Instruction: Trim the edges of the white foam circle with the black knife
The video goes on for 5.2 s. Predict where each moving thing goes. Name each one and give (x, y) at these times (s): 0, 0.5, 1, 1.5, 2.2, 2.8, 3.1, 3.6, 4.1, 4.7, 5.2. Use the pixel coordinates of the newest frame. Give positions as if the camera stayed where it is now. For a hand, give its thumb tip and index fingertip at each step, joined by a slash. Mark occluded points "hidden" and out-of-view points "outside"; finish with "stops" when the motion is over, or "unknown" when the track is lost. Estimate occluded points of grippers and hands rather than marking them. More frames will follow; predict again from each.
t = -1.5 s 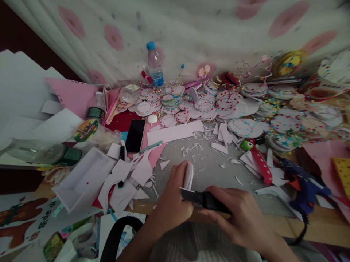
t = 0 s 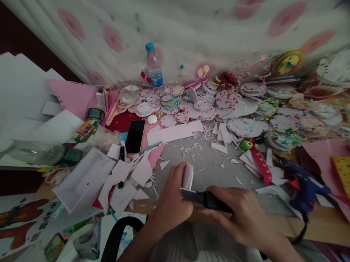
black utility knife: (208, 199) (207, 199) (208, 197) (206, 196) (214, 193) (210, 198) (211, 195) (223, 175) (211, 187) (206, 188) (218, 169)
left hand: (185, 196)/(191, 165) (184, 193)/(187, 163) (183, 194)/(186, 162) (184, 193)/(186, 164) (187, 200)/(195, 170) (187, 197)/(192, 165) (185, 198)/(191, 166) (186, 200)/(193, 169) (193, 183)/(195, 183) (190, 186)/(195, 189) (195, 184)/(199, 184)
right hand: (202, 210)/(207, 202) (201, 210)/(206, 201) (203, 208)/(208, 203) (201, 206)/(205, 199) (208, 205)/(212, 194) (205, 209)/(208, 198) (206, 207)/(210, 195) (215, 181)/(219, 179) (205, 195)/(210, 192) (201, 195)/(206, 190) (212, 177)/(218, 176)

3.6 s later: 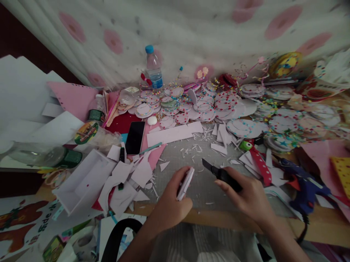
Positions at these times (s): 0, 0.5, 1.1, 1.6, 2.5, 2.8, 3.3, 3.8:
white foam circle: (185, 184) (189, 180) (190, 180) (190, 185) (200, 173) (184, 180) (188, 184) (183, 179)
black utility knife: (223, 175) (210, 188) (206, 189) (218, 169) (227, 181) (215, 195) (212, 198) (223, 174)
left hand: (186, 201)/(192, 170) (193, 184)/(195, 184) (189, 187)/(195, 189) (194, 185)/(199, 184) (181, 182)/(168, 157) (200, 192)/(182, 161) (190, 205)/(187, 163) (180, 174)/(183, 166)
right hand: (214, 182)/(219, 180) (205, 196)/(209, 192) (201, 196)/(205, 191) (211, 177)/(218, 177) (210, 180)/(214, 179) (206, 200)/(201, 187) (204, 205)/(212, 200) (217, 176)/(216, 179)

